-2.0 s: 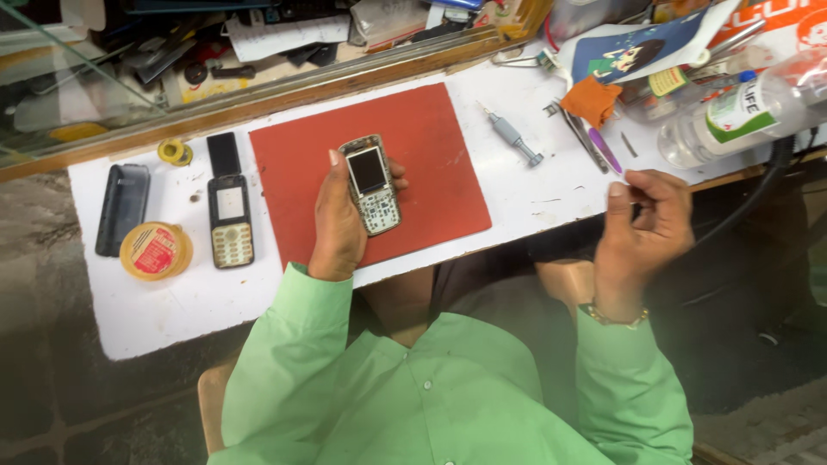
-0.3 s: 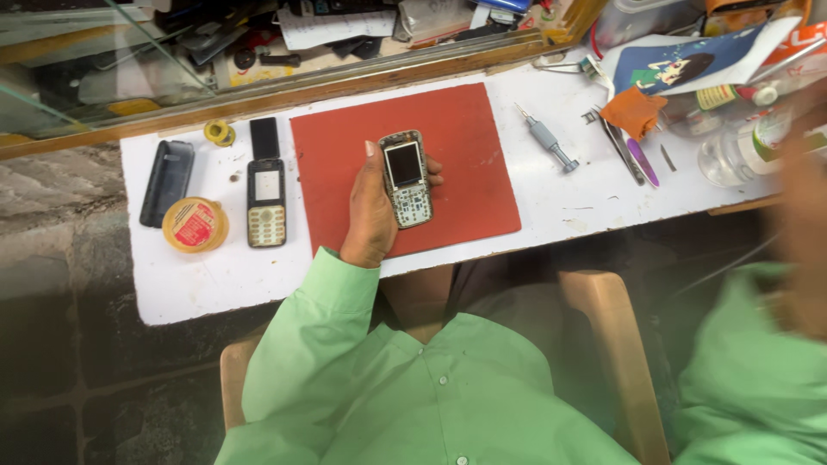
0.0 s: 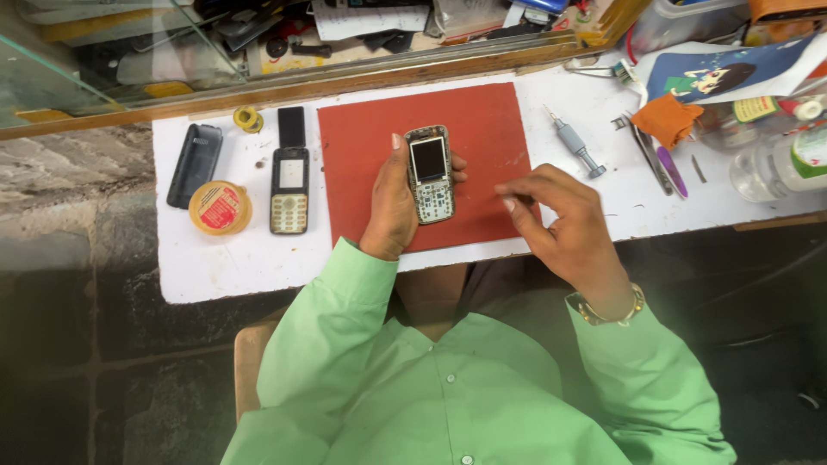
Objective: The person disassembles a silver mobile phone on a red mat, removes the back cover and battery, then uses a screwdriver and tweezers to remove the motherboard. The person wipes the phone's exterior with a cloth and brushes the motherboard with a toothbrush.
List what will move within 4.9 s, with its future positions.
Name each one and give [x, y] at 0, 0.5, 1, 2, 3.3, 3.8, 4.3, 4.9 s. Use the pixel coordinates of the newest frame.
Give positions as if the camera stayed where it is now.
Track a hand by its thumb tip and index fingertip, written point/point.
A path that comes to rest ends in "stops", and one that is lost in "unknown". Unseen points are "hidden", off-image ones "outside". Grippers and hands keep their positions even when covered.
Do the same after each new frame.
silver mobile phone body: [430, 174] [429, 174] [418, 171] [415, 324] [432, 152] [432, 153] [421, 145] [417, 145]
silver metal tweezers: hidden [476, 286] [468, 275] [463, 256] [560, 154] [552, 158] [548, 150] [521, 171]
left hand: [390, 137]/[445, 145] [389, 137]/[442, 143] [374, 138]/[427, 135] [407, 275]/[456, 296] [399, 102]/[452, 106] [394, 102]/[451, 107] [370, 95]/[431, 91] [360, 98]/[425, 90]
right hand: [513, 198]/[505, 185] [479, 207]/[475, 196] [457, 208]/[468, 194] [476, 200]/[475, 188] [527, 156]/[534, 146] [528, 172]/[528, 165] [511, 162]/[521, 142] [491, 170]/[499, 156]

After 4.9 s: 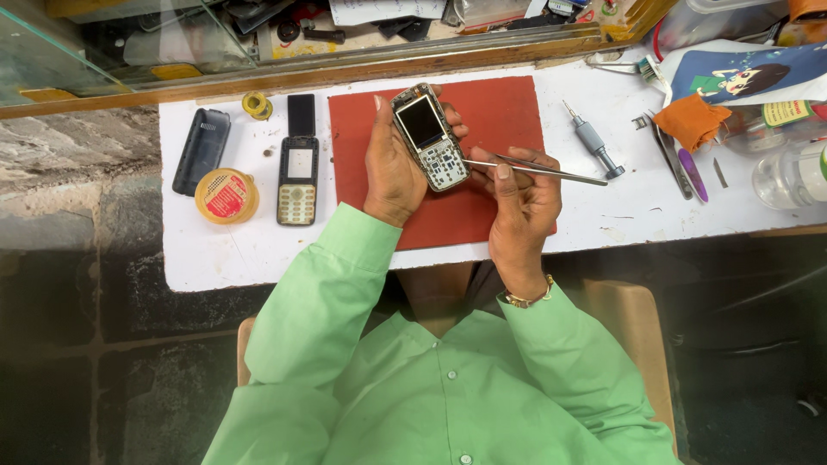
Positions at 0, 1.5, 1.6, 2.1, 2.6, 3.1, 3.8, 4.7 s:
silver metal tweezers: [535, 169] [507, 196] [503, 198] [477, 218] [499, 227] [533, 184] [531, 184] [491, 172]
left hand: [372, 87]/[439, 81] [367, 93]/[423, 72] [369, 94]/[424, 73] [378, 90]/[425, 75] [365, 91]/[422, 69] [351, 91]/[423, 77] [352, 93]/[423, 80] [373, 81]/[429, 80]
right hand: [504, 166]/[513, 152] [475, 188]/[486, 176] [471, 188]/[483, 175] [455, 190]/[463, 181] [468, 198]/[483, 183] [502, 180]/[517, 164] [498, 179]/[512, 164] [463, 170]/[476, 157]

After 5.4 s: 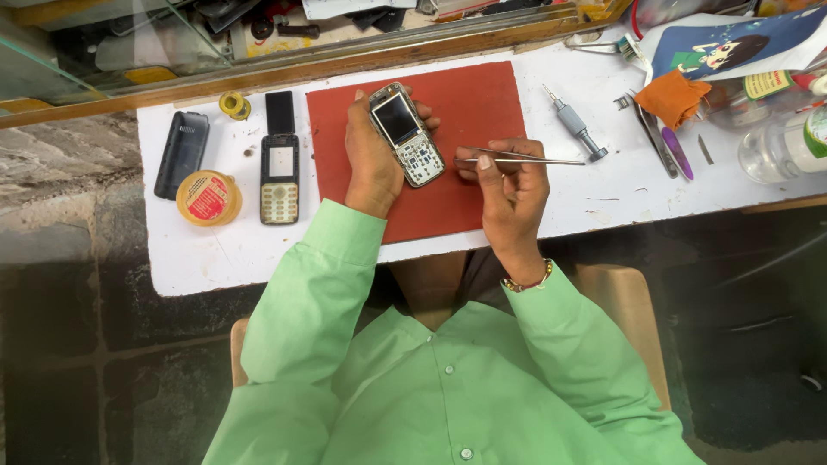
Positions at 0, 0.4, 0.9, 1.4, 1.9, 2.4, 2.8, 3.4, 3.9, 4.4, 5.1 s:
silver metal tweezers: [521, 159] [511, 170] [508, 183] [504, 178] [502, 180] [492, 168] [483, 165] [542, 158] [542, 154] [531, 114] [519, 123]
left hand: [356, 80]/[411, 79] [364, 83]/[404, 80] [416, 84]/[399, 90] [417, 85]/[399, 90] [417, 86]/[399, 91] [416, 86]/[399, 89] [418, 87]/[400, 89] [415, 84]/[399, 91] [421, 86]/[404, 90] [399, 78]/[390, 89] [380, 75]/[413, 81]
right hand: [483, 152]/[492, 139] [476, 168]/[486, 153] [474, 182]/[482, 165] [470, 177]/[477, 162] [465, 174]/[467, 161] [459, 168]/[472, 153] [455, 167]/[463, 152] [504, 154]/[521, 133] [510, 149]/[520, 131] [534, 127]/[549, 133] [538, 152]/[546, 152]

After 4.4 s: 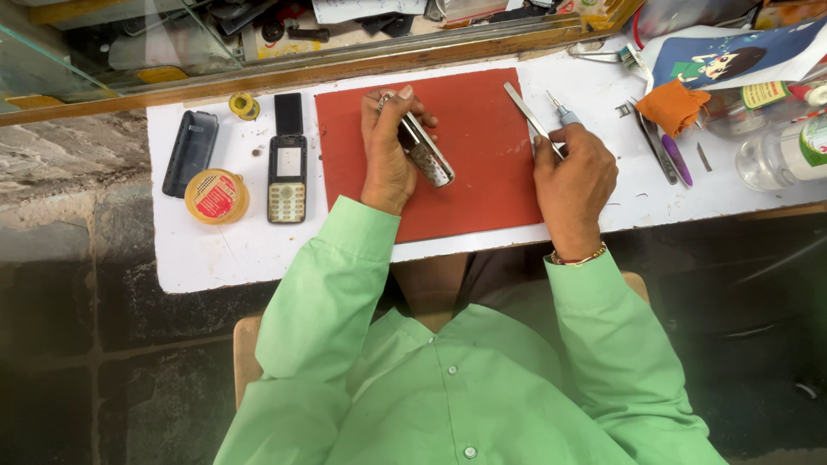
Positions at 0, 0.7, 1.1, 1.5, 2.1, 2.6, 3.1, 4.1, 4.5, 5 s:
silver metal tweezers: [534, 120] [521, 128] [520, 123] [539, 110] [543, 114] [511, 164] [477, 187] [478, 183] [461, 204] [440, 229]
grey precision screwdriver: [571, 123] [571, 123] [571, 123] [571, 123] [586, 114] [590, 125] stops
left hand: [405, 83]/[396, 93] [387, 79]/[418, 86] [393, 78]/[442, 87] [410, 75]/[416, 84] [410, 70]/[395, 83] [403, 74]/[386, 88] [411, 87]/[390, 91] [429, 124]/[360, 91] [454, 152]/[411, 130] [443, 158]/[433, 178]
right hand: [536, 133]/[551, 139] [540, 157]/[548, 158] [530, 164]/[540, 161] [516, 121]/[531, 115] [539, 131]/[550, 113] [522, 181]/[515, 157] [471, 189]/[473, 174] [466, 170]/[463, 156] [456, 168]/[457, 163] [441, 194]/[447, 175]

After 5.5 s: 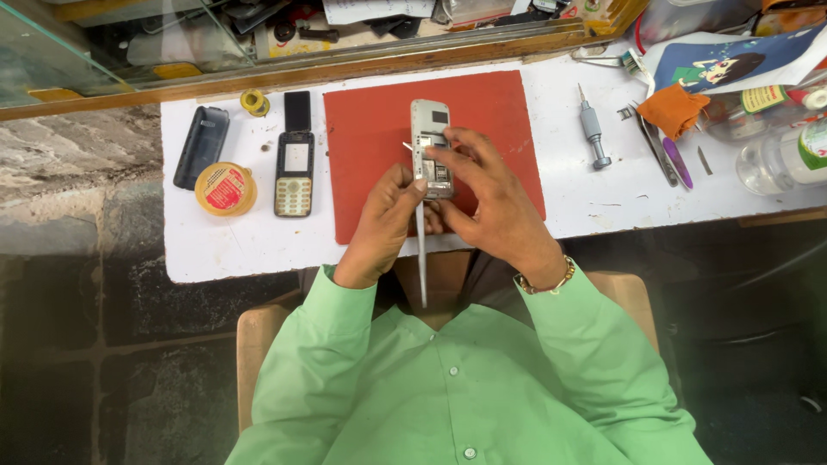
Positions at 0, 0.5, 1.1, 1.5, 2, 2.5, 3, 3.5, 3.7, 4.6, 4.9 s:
silver metal tweezers: [421, 252] [385, 276] hidden hidden hidden hidden hidden hidden hidden hidden hidden
grey precision screwdriver: [592, 128] [592, 128] [592, 128] [592, 128] [594, 126] [573, 157] [452, 208] [444, 216] [444, 199] stops
left hand: [421, 179]/[426, 189] [415, 204]/[426, 201] [431, 216]/[430, 214] [431, 213]/[420, 218] [423, 206]/[415, 216] [423, 204]/[414, 212] [420, 207]/[413, 210] [419, 207]/[413, 209] [420, 206]/[414, 210] stops
right hand: [442, 207]/[429, 157] [435, 207]/[425, 170] [434, 222]/[427, 182] [434, 221]/[429, 185] [565, 148]/[593, 124] [560, 167]/[569, 150] [465, 219]/[454, 198] [446, 224]/[435, 200] [437, 211]/[444, 166] [445, 197]/[452, 184] [451, 210]/[452, 197]

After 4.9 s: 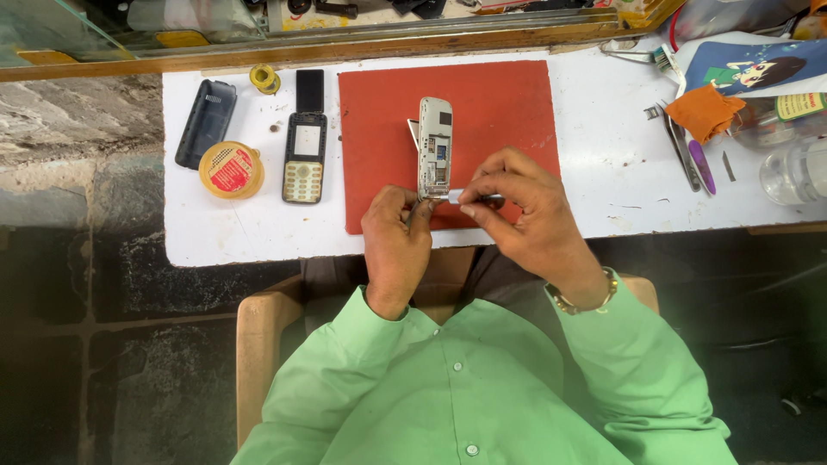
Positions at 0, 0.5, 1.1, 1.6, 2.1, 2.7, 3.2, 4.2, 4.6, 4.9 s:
silver mobile phone body: [435, 149] [434, 148] [434, 148] [434, 147] [432, 147] [431, 147] [430, 147] [418, 150] stops
grey precision screwdriver: [467, 198] [466, 198] [469, 197] [475, 193] [471, 196] [474, 191] [473, 193] [510, 182] [496, 184] [489, 187]
left hand: [428, 201]/[419, 207] [428, 202]/[421, 207] [428, 203]/[421, 208] [427, 201]/[420, 206] [428, 201]/[419, 206] [428, 199]/[420, 205] [428, 198]/[420, 203] [432, 193]/[402, 207] [430, 180]/[420, 176] [415, 176]/[413, 174]
right hand: [465, 205]/[466, 191] [464, 208]/[467, 194] [466, 208]/[473, 195] [464, 199]/[470, 175] [466, 202]/[470, 176] [470, 200]/[480, 177] [465, 203]/[477, 178] [504, 194]/[522, 179] [494, 196]/[513, 181] [489, 198]/[506, 185]

